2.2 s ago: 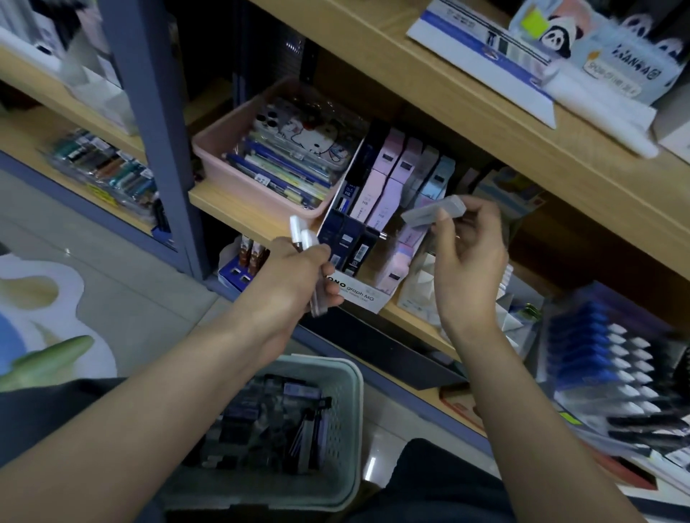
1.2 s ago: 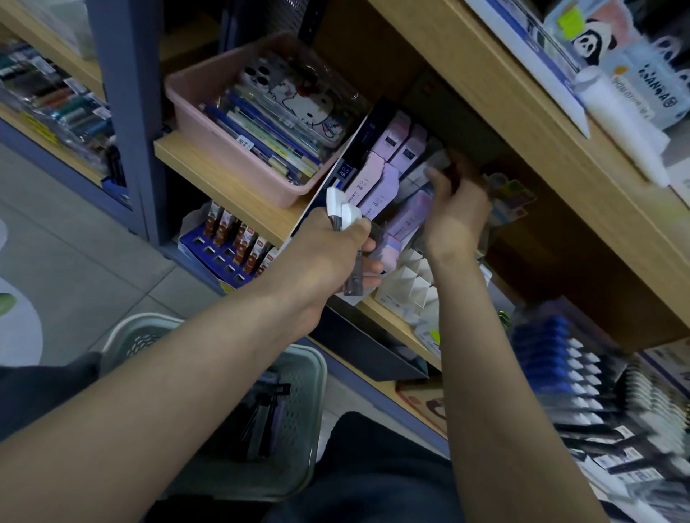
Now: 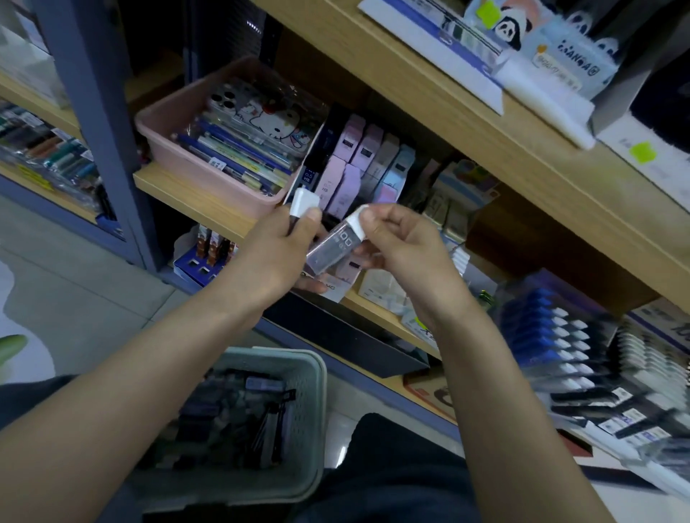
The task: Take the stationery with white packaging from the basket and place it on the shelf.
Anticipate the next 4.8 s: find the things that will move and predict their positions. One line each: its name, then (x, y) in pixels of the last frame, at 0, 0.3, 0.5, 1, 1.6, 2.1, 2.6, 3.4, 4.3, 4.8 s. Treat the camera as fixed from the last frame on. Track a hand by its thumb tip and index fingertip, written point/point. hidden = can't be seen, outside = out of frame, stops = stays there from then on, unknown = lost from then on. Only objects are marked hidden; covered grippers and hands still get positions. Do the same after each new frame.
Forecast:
white-capped lead case: (337, 243) (449, 257) (469, 286) (454, 287) (446, 286) stops
white-capped lead case: (301, 210) (334, 231) (364, 253) (404, 296) (406, 298) (496, 282) (444, 288) (441, 298) stops
pale green plastic basket: (221, 426) (221, 426) (221, 426) (221, 426) (221, 426) (221, 426) (221, 426) (221, 426) (230, 414) (229, 412)
left hand: (314, 204)/(326, 231) (343, 233)/(334, 246) (369, 260)/(367, 265) (414, 304)/(417, 308) (405, 312)/(413, 302) (426, 340)/(447, 313) (412, 341)/(439, 319) (301, 357)/(300, 339) (139, 362)/(136, 333) (139, 361)/(138, 329)
right hand: (361, 211)/(352, 213) (478, 239)/(478, 241) (488, 269)/(492, 268) (461, 277)/(461, 273) (420, 297)/(413, 301) (513, 275)/(518, 274) (452, 279)/(458, 270) (388, 328)/(384, 318) (191, 421)/(212, 397) (183, 407)/(184, 406)

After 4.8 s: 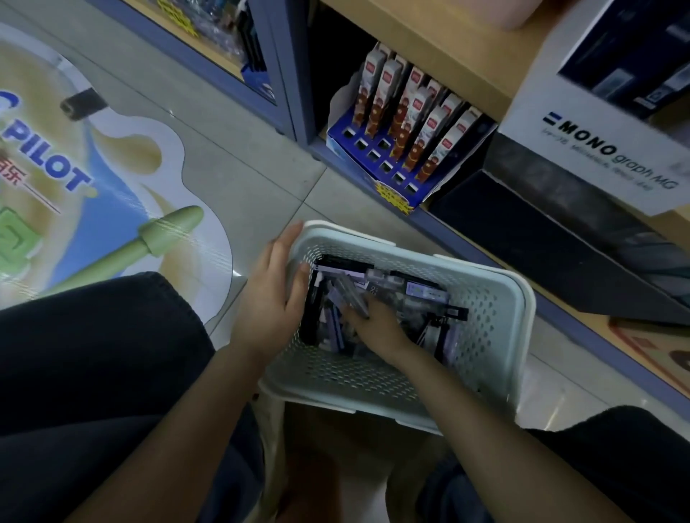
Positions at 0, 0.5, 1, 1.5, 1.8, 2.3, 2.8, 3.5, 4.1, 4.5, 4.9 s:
purple lead case with gold cap: hidden hidden hidden hidden (336, 325) (326, 313) (342, 296) (567, 390) outside outside outside
blue lead case with gold cap: hidden hidden (371, 349) (358, 328) (354, 320) (348, 324) (341, 327) (513, 379) hidden outside outside
purple lead case with gold cap: (347, 295) (365, 304) (366, 303) (335, 316) (286, 301) (285, 296) (289, 308) (453, 365) hidden outside outside
clear lead case: (354, 295) (374, 305) (345, 300) (313, 277) (262, 260) (262, 255) (274, 279) (440, 356) hidden outside outside
clear lead case: hidden hidden (336, 295) (303, 275) (254, 263) (254, 259) (268, 279) (430, 355) hidden outside outside
clear lead case: hidden hidden (325, 288) (294, 276) (247, 267) (247, 261) (264, 280) (420, 357) hidden outside outside
left hand: (305, 259)/(300, 219) (361, 276)/(364, 271) (340, 261)/(361, 261) (329, 261)/(340, 253) (282, 251)/(280, 234) (280, 247)/(278, 228) (305, 271)/(297, 265) (516, 383)/(507, 354) unknown
right hand: (343, 305)/(342, 303) (351, 315)/(358, 281) (373, 325)/(366, 264) (342, 301)/(331, 272) (357, 313)/(355, 303) (318, 319)/(332, 320) (335, 302)/(339, 296) (534, 382)/(542, 344) outside outside outside

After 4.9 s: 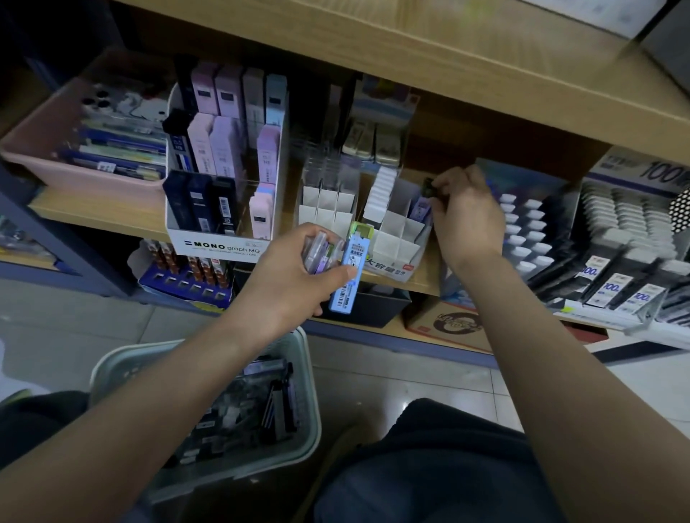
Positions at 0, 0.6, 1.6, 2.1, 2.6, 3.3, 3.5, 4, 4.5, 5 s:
blue lead case with gold cap: (351, 270) (383, 217) (424, 206) (422, 211) (422, 211) (422, 211) (422, 211) (422, 211) (422, 211) hidden
purple lead case with gold cap: (325, 259) (307, 258) (303, 296) (305, 301) (267, 303) (219, 295) (214, 294) (209, 275) (197, 240) (375, 181)
clear lead case: (335, 254) (316, 248) (313, 271) (320, 279) (355, 238) (315, 179) (308, 188) stops
clear lead case: (318, 250) (301, 245) (300, 250) (303, 250) (267, 251) (223, 234) (216, 232) (199, 222) (161, 199) (240, 211)
clear lead case: (312, 250) (295, 244) (294, 248) (296, 248) (259, 249) (215, 234) (208, 231) (193, 222) (152, 201) (234, 213)
left hand: (354, 261)/(346, 245) (339, 249)/(329, 236) (336, 240)/(327, 240) (347, 252)/(333, 242) (303, 247)/(300, 248) (251, 232)/(249, 229) (244, 228)/(242, 226) (230, 203)/(232, 212) (190, 174)/(201, 170) (264, 196)/(266, 215)
right hand: (441, 196)/(443, 180) (391, 192)/(388, 198) (438, 196)/(441, 183) (327, 228)/(319, 242) (363, 199)/(365, 207) (327, 170)/(327, 162) (309, 188)/(308, 178) (308, 189)/(310, 160) (180, 236)/(189, 211) (371, 171)/(396, 147)

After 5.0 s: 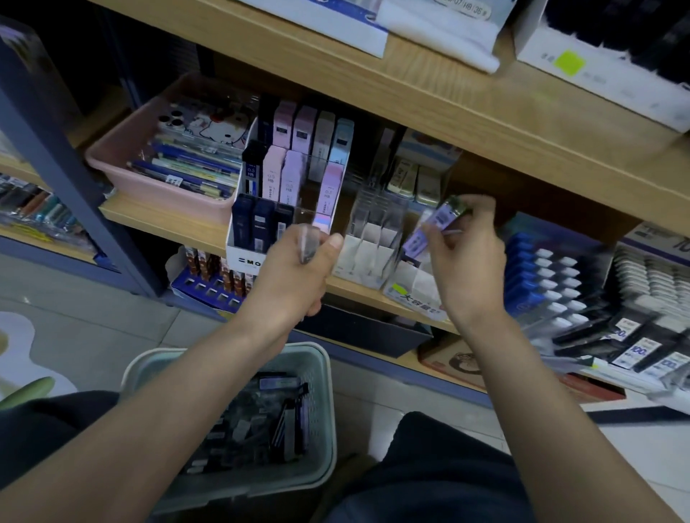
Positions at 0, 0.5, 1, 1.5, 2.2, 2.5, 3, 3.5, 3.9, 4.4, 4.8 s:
purple lead case with gold cap: (432, 228) (468, 245) (463, 251) stops
clear lead case: (310, 243) (349, 279) (366, 283) (369, 289) (401, 225) (398, 214) (394, 216) (395, 218) stops
clear lead case: (305, 244) (344, 304) (350, 296) (348, 293) (312, 298) (318, 280) (329, 249) (326, 249) (399, 220) (398, 215) (394, 220)
left hand: (334, 232)/(334, 249) (361, 266)/(361, 263) (379, 266)/(379, 271) (381, 262)/(376, 274) (325, 256)/(330, 252) (314, 256)/(317, 254) (340, 241)/(349, 237) (333, 243)/(334, 239) (338, 255)/(343, 231) (366, 289)/(383, 251) (364, 292)/(383, 257)
right hand: (428, 218)/(454, 198) (488, 242)/(487, 221) (483, 243)/(478, 228) (381, 239)/(372, 248) (412, 211)/(413, 199) (413, 197)/(408, 182) (406, 206)/(398, 200) (336, 225)/(326, 237) (422, 208)/(418, 205) (407, 203)/(403, 202) (404, 208)/(403, 203)

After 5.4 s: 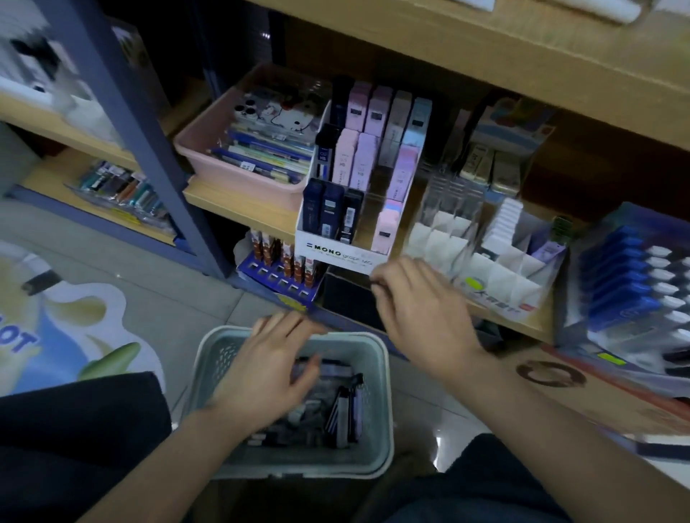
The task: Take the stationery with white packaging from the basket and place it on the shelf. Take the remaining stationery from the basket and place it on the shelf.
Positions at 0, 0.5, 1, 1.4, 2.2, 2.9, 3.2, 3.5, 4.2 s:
clear lead case: hidden hidden hidden (268, 398) (199, 333) (196, 335) (195, 343) (220, 343) (349, 282)
white-capped lead case: hidden hidden hidden hidden hidden (247, 366) (250, 356) (253, 334) (420, 272)
navy lead case: hidden hidden hidden hidden hidden (235, 398) (237, 388) (237, 335) (362, 287)
pale green plastic basket: (289, 402) (292, 401) (299, 393) (298, 389) (292, 390) stops
left hand: (319, 354)/(327, 338) (198, 365)/(201, 342) (215, 338)/(220, 318) (212, 336)/(216, 319) (206, 333)/(203, 329) (213, 330)/(206, 324) (205, 334)/(212, 339) (237, 339)/(247, 332) (359, 288)/(376, 280)
right hand: (378, 283)/(376, 283) (280, 414)/(286, 409) (289, 425)/(285, 422) (260, 389)/(258, 388) (250, 368)/(242, 378) (234, 368)/(238, 372) (240, 359)/(236, 363) (243, 334)/(243, 331) (416, 246)/(422, 245)

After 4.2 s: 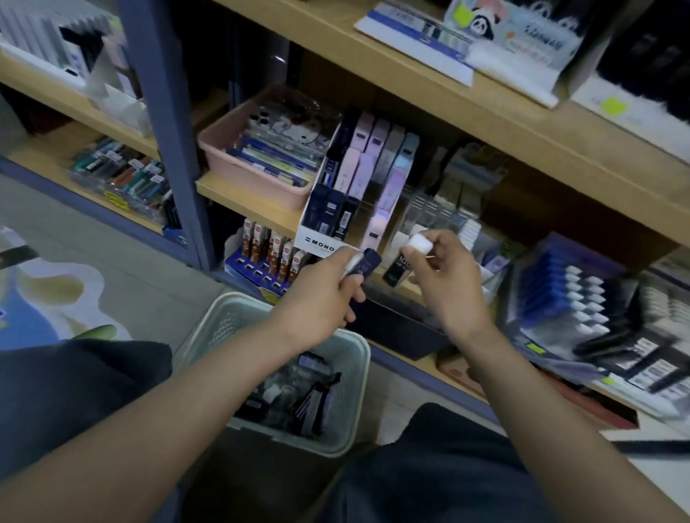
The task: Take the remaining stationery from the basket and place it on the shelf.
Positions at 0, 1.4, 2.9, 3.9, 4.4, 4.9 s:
clear lead case: (351, 264) (429, 256) (304, 219) (319, 220) (440, 216) (426, 228)
white-capped lead case: (408, 259) (483, 246) (483, 238) stops
navy lead case: (361, 269) (440, 260) (342, 208) (335, 207) stops
left hand: (359, 269)/(373, 264) (441, 259)/(452, 260) (312, 221)/(313, 224) (323, 226)/(321, 224) (399, 242)/(413, 206) (391, 293)/(411, 264)
right hand: (404, 242)/(409, 241) (493, 242)/(498, 232) (342, 196)/(348, 188) (331, 213)/(333, 212) (468, 206)/(461, 206) (430, 223)/(430, 216)

